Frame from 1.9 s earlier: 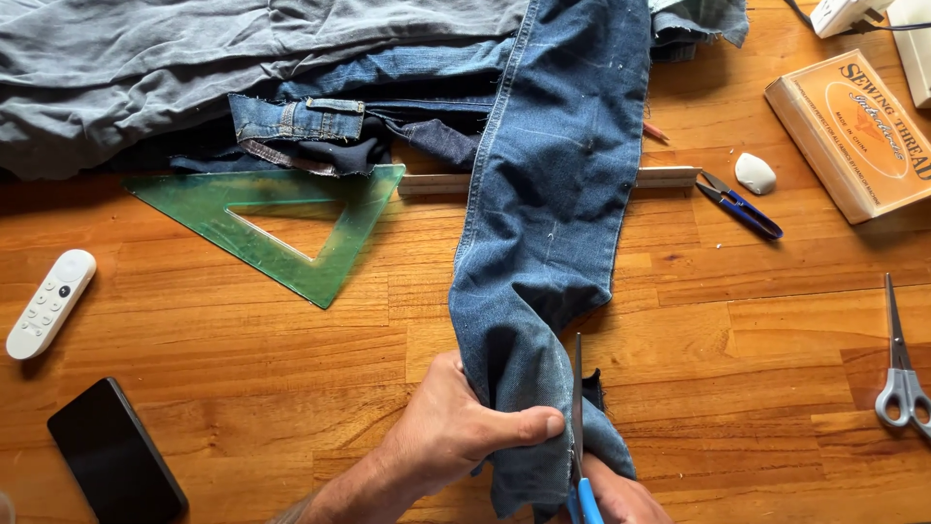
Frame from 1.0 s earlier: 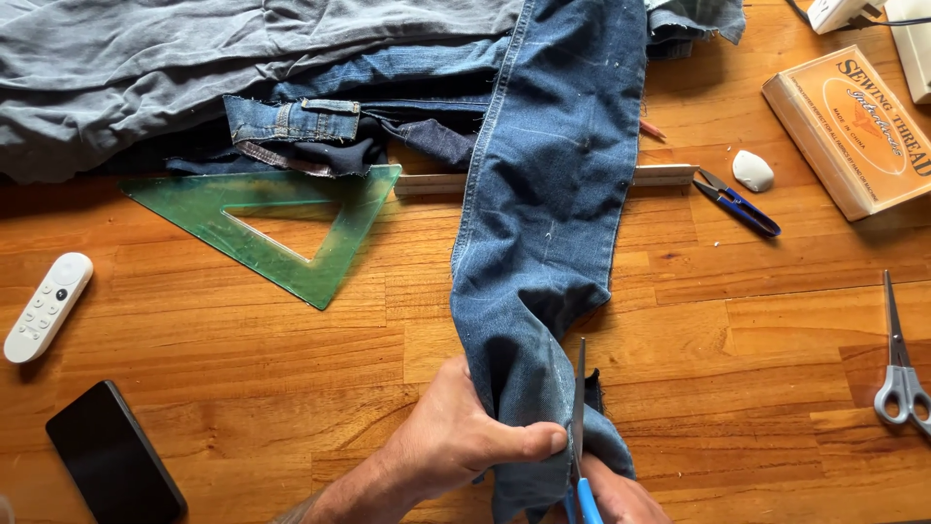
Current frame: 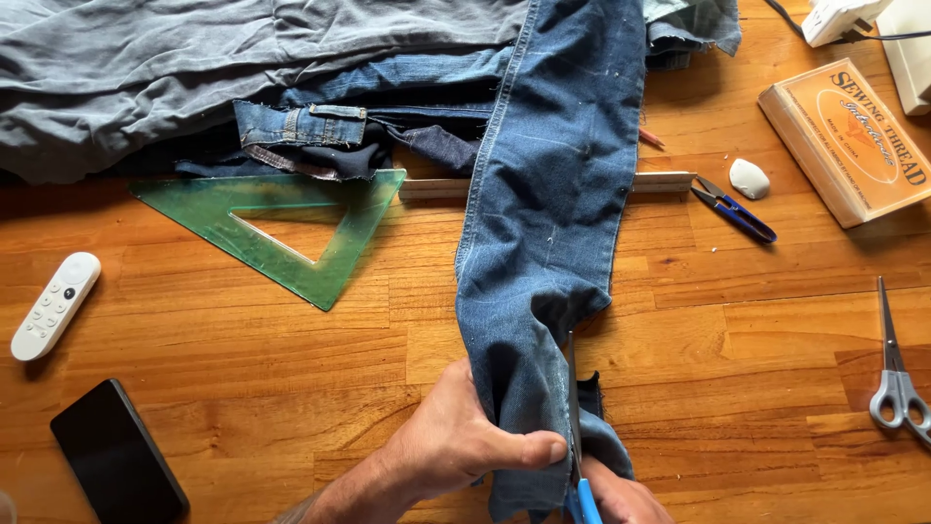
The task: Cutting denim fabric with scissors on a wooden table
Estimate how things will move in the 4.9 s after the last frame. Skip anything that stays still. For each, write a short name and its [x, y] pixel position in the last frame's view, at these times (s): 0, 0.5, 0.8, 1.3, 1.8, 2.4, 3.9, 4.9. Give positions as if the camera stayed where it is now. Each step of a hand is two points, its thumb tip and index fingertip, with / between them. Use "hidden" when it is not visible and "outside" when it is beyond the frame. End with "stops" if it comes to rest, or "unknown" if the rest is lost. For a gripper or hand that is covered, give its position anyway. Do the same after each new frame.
long blue denim piece with chalk lines: [537, 262] [536, 257] [540, 256] [539, 260] [538, 260] [540, 261] [545, 263] [516, 258]
left hand: [562, 444]/[550, 402] [549, 399]/[552, 351] [565, 409]/[538, 397] [564, 415]/[541, 390] [567, 411]/[541, 389] [567, 417]/[540, 398] [563, 436]/[554, 378] [544, 398]/[541, 352]
right hand: [551, 513]/[540, 442] [558, 516]/[552, 487] [554, 510]/[551, 446] [553, 507]/[549, 422] [560, 515]/[554, 417] [564, 509]/[551, 423] [559, 507]/[550, 448] [574, 517]/[556, 479]

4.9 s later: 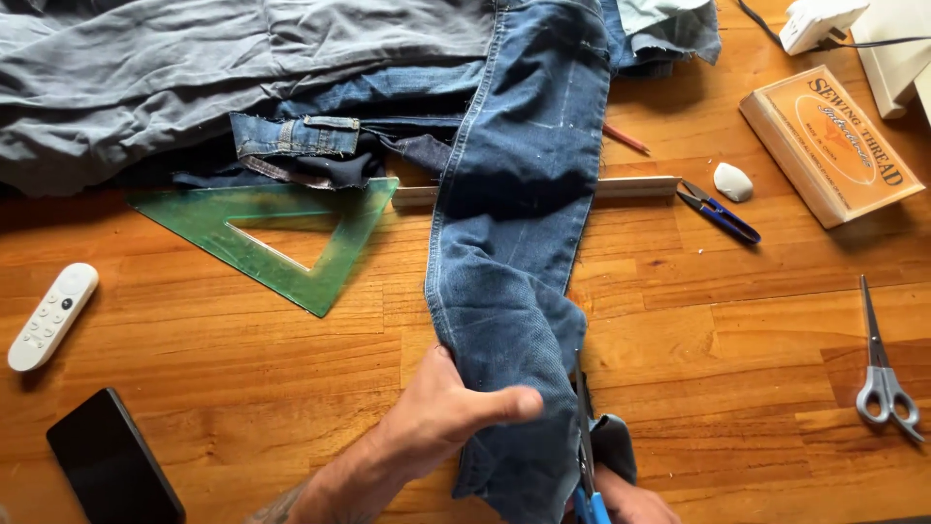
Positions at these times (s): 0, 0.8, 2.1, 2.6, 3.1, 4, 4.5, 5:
left hand: [538, 398]/[536, 355] [551, 405]/[538, 389] [560, 427]/[550, 395] [564, 440]/[566, 386] [577, 446]/[572, 398] [587, 456]/[567, 413] [588, 462]/[567, 416] [588, 467]/[568, 415]
right hand: [572, 520]/[554, 482] [529, 436]/[521, 419] [570, 523]/[549, 490] unknown

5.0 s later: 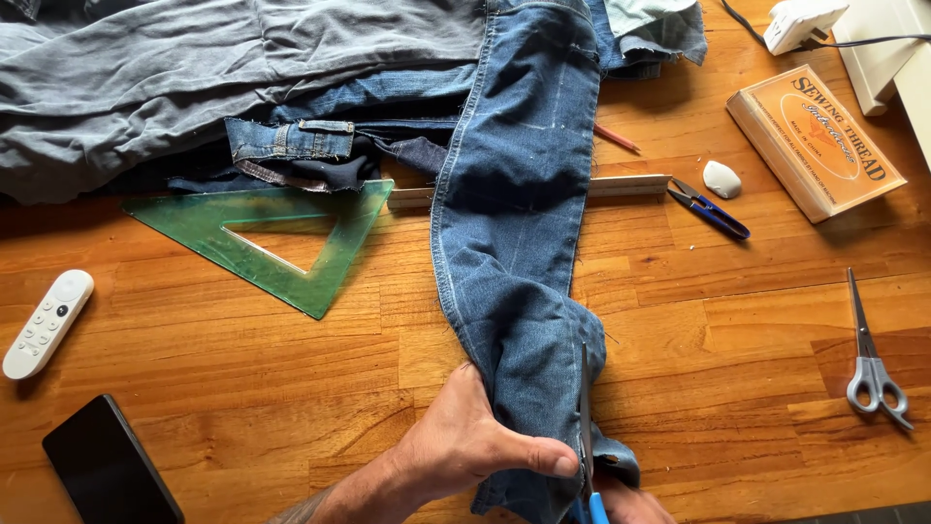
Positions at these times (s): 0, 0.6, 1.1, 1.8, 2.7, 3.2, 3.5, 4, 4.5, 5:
long blue denim piece with chalk lines: [508, 271] [509, 271] [510, 272] [511, 272] [511, 273] [510, 271] [510, 270] [507, 276] [496, 276] [486, 282]
left hand: [578, 460]/[558, 410] [578, 464]/[571, 400] [579, 463]/[567, 386] [566, 428]/[576, 388] [578, 441]/[570, 392] [572, 447]/[569, 366] [568, 458]/[573, 369] [556, 403]/[555, 366] [540, 399]/[519, 353] [535, 395]/[523, 345]
right hand: [581, 517]/[571, 463] [574, 508]/[575, 459] [568, 513]/[568, 467] [580, 501]/[567, 473] [564, 516]/[566, 445] unknown

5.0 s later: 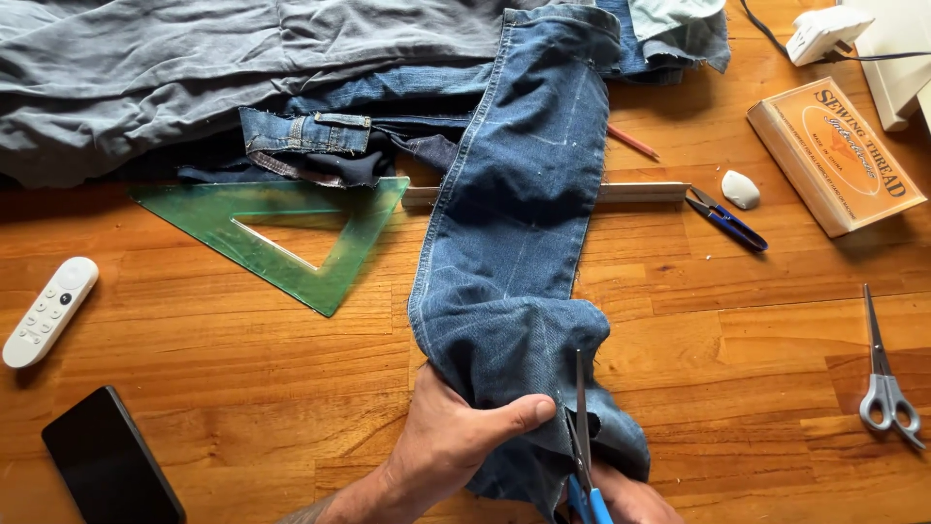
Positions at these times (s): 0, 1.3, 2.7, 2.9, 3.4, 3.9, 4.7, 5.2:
left hand: [553, 403]/[539, 350] [557, 412]/[548, 361] [561, 416]/[547, 362] [564, 428]/[550, 371] [563, 427]/[548, 373] [567, 433]/[548, 404] [578, 437]/[554, 430] [584, 447]/[557, 447]
right hand: [568, 517]/[550, 449] [559, 522]/[550, 501] [559, 521]/[543, 470] [548, 522]/[543, 456] [555, 520]/[538, 452] [555, 523]/[540, 450] [564, 519]/[540, 469] [556, 493]/[542, 479]

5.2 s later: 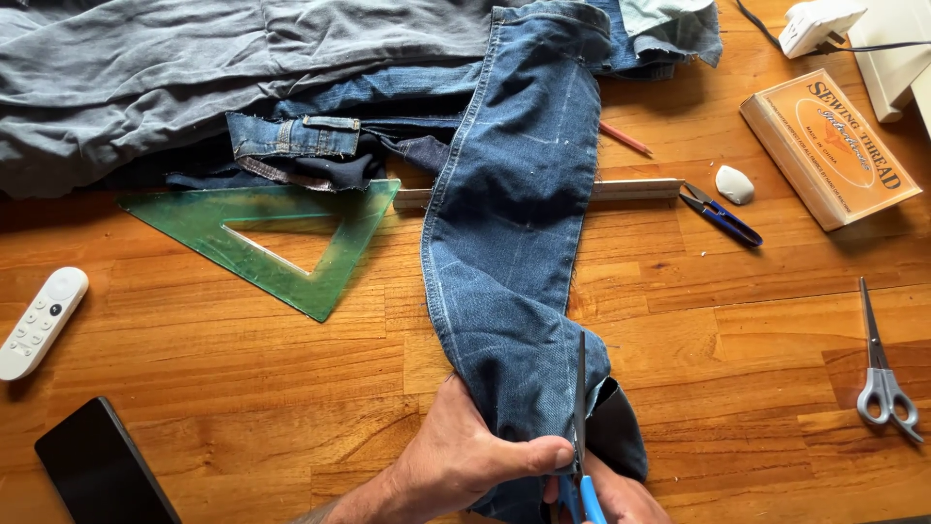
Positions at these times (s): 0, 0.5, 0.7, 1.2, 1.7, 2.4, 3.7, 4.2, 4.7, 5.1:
long blue denim piece with chalk lines: [502, 288] [502, 290] [501, 289] [504, 291] [508, 295] [496, 295] [467, 305] [476, 306] stops
blue-handled scissors: [580, 451] [582, 451] [581, 445] [583, 445] [588, 450] [578, 431] [565, 420] [565, 426] stops
left hand: [580, 450]/[553, 450] [578, 454]/[552, 457] [581, 451]/[553, 458] [581, 456]/[552, 467] [520, 354]/[547, 356] [523, 385]/[485, 291] [521, 385]/[505, 330] [530, 400]/[507, 315] [530, 401]/[509, 334] [533, 410]/[504, 318]
right hand: [555, 493]/[541, 480] [557, 501]/[540, 454] [574, 515]/[551, 482] [579, 516]/[548, 464] [581, 516]/[563, 486] [571, 511]/[542, 434] [583, 501]/[550, 459] [578, 511]/[539, 417] [575, 511]/[549, 460] [568, 512]/[531, 443]

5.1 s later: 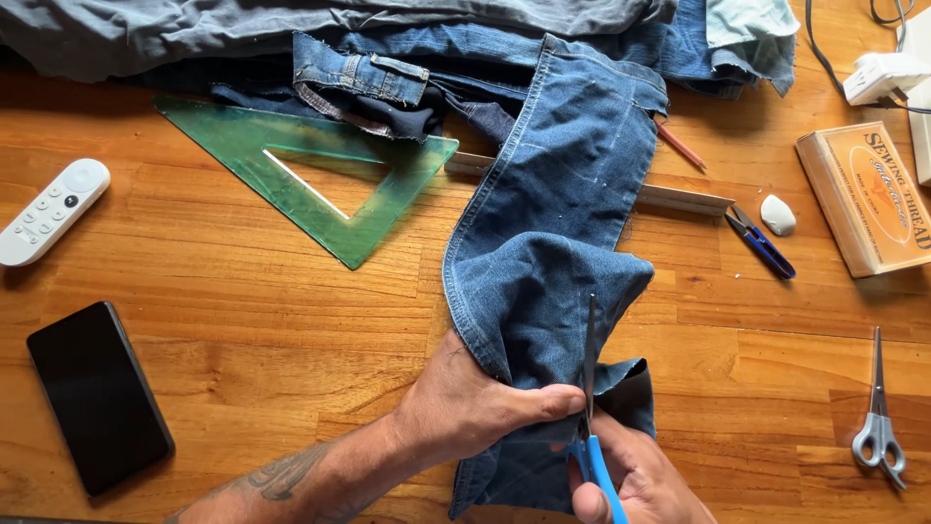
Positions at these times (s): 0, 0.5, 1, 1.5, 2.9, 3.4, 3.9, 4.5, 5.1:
left hand: [581, 392]/[556, 298] [583, 399]/[561, 309] [586, 410]/[566, 303] [584, 415]/[562, 308] [576, 371]/[538, 311] [576, 377]/[522, 275] [574, 366]/[515, 272] [569, 365]/[517, 279] [577, 371]/[529, 284]
right hand: [591, 497]/[543, 428] [587, 492]/[538, 398] [587, 494]/[541, 396] [580, 493]/[546, 406] [585, 503]/[544, 410] [588, 505]/[543, 388] [581, 497]/[529, 399] stops

